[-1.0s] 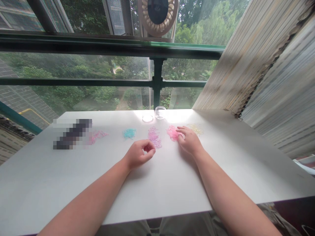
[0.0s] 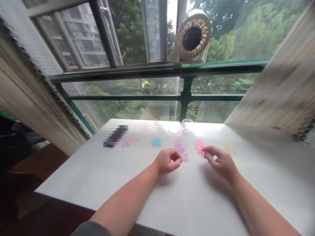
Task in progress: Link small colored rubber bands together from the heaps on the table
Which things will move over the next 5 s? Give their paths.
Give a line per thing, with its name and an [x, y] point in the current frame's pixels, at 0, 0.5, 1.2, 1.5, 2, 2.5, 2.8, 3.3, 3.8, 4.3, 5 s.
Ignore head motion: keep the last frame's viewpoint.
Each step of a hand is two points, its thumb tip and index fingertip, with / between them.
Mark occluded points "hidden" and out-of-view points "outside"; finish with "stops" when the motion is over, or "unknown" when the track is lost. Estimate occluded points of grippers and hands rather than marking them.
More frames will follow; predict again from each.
small pink rubber band: hidden hidden hidden hidden hidden hidden hidden [121, 144] [138, 142] [185, 160] [187, 165]
left hand: [179, 161]/[180, 162] [168, 153]/[168, 154] [124, 154]/[122, 148] [128, 153]/[125, 147] [127, 152]/[125, 147] [127, 153]/[125, 148] [125, 149]/[125, 148] [122, 144]/[123, 144] [138, 144]/[137, 142] [185, 164]/[183, 161] [187, 168]/[185, 164]
right hand: [204, 154]/[201, 153] [191, 165]/[201, 171] [191, 167]/[201, 173] [191, 167]/[200, 173] [190, 166]/[199, 172] [190, 166]/[197, 171] [190, 165]/[197, 171] [191, 166]/[197, 171] [191, 167]/[197, 172] [187, 165]/[186, 163] [191, 168]/[192, 168]

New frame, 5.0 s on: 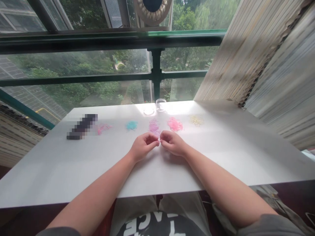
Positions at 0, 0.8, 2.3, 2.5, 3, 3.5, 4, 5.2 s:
small pink rubber band: [159, 141] [159, 140] [113, 131] hidden hidden hidden hidden hidden
small pink rubber band: hidden hidden hidden hidden [113, 126] [120, 128] [163, 136] [151, 132]
left hand: [159, 143]/[158, 141] [158, 144]/[157, 142] [111, 133]/[112, 132] [110, 130]/[114, 127] [111, 132]/[113, 126] [117, 131]/[119, 126] [163, 137]/[164, 140] [150, 130]/[150, 133]
right hand: [163, 143]/[164, 143] [161, 142]/[161, 142] [162, 139]/[162, 143] [162, 138]/[162, 144] [165, 139]/[159, 139] [164, 140]/[162, 140] [166, 137]/[164, 138] [169, 132]/[170, 135]

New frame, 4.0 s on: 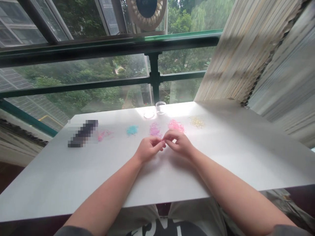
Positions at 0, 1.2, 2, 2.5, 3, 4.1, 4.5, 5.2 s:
small pink rubber band: [164, 140] [151, 136] [110, 136] hidden hidden hidden hidden hidden
left hand: [164, 141]/[165, 144] [151, 134]/[151, 137] [109, 137]/[109, 136] [104, 136]/[109, 131] [105, 135]/[109, 127] [162, 142]/[163, 139] [161, 143]/[163, 141] [159, 143]/[162, 142]
right hand: [167, 141]/[165, 142] [170, 136]/[172, 138] [168, 145]/[168, 144] [166, 144]/[165, 145] [166, 145]/[165, 145] [165, 140]/[168, 140] [167, 142]/[165, 140] [164, 143]/[164, 142]

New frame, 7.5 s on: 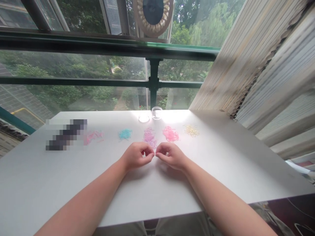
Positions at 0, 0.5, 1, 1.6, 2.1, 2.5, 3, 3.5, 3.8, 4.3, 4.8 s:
small purple rubber band: [155, 154] [157, 150] [159, 149] [157, 149] hidden hidden hidden hidden hidden hidden hidden
small pink rubber band: hidden hidden hidden hidden hidden hidden hidden hidden [99, 141] [154, 140] [156, 148]
left hand: [152, 154]/[153, 157] [150, 153]/[151, 155] [146, 147]/[147, 148] [146, 147]/[147, 147] [144, 145]/[145, 146] [134, 135]/[135, 136] [83, 137]/[86, 130] [100, 142]/[101, 139] [99, 142]/[100, 144] [152, 141]/[153, 140] [156, 149]/[155, 149]
right hand: [158, 156]/[158, 156] [160, 153]/[159, 154] [162, 150]/[160, 152] [160, 150]/[158, 150] [164, 147]/[159, 145] [162, 150]/[162, 153] [164, 146]/[161, 148] [160, 150]/[160, 152] [159, 151]/[159, 154] [158, 150]/[157, 144] [157, 150]/[157, 151]

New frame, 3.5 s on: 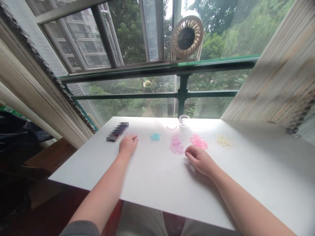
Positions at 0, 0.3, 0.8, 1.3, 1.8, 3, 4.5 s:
small pink rubber band: hidden [137, 139] [182, 143] [183, 151] stops
left hand: [137, 140]/[137, 138] [137, 139]/[137, 141] [180, 144]/[180, 144] [184, 152]/[183, 152] [183, 153]/[183, 151] [182, 151]/[183, 153] [179, 150]/[179, 151]
right hand: [187, 154]/[187, 157] [186, 155]/[186, 158] [185, 153]/[185, 148] [184, 153]/[184, 155] [186, 153]/[186, 154] [187, 155]/[187, 155] [190, 154]/[189, 152]

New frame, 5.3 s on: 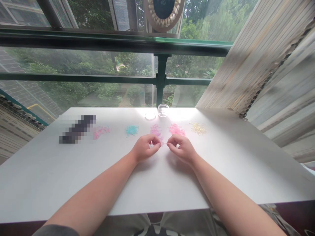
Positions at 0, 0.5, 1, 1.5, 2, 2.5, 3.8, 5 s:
small pink rubber band: [164, 144] [165, 145] [164, 144] [179, 134] [181, 133] [180, 132] hidden hidden
left hand: [160, 145]/[160, 146] [162, 148]/[162, 145] [160, 146]/[160, 147] [158, 144]/[158, 146] [157, 144]/[158, 146] [158, 144]/[158, 146] [158, 144]/[158, 146] [111, 135]/[106, 129]
right hand: [169, 146]/[169, 147] [169, 147]/[169, 148] [169, 145]/[169, 147] [180, 136]/[178, 138] [183, 135]/[181, 136] [184, 135]/[179, 135] [188, 132]/[183, 131] [167, 148]/[169, 153]

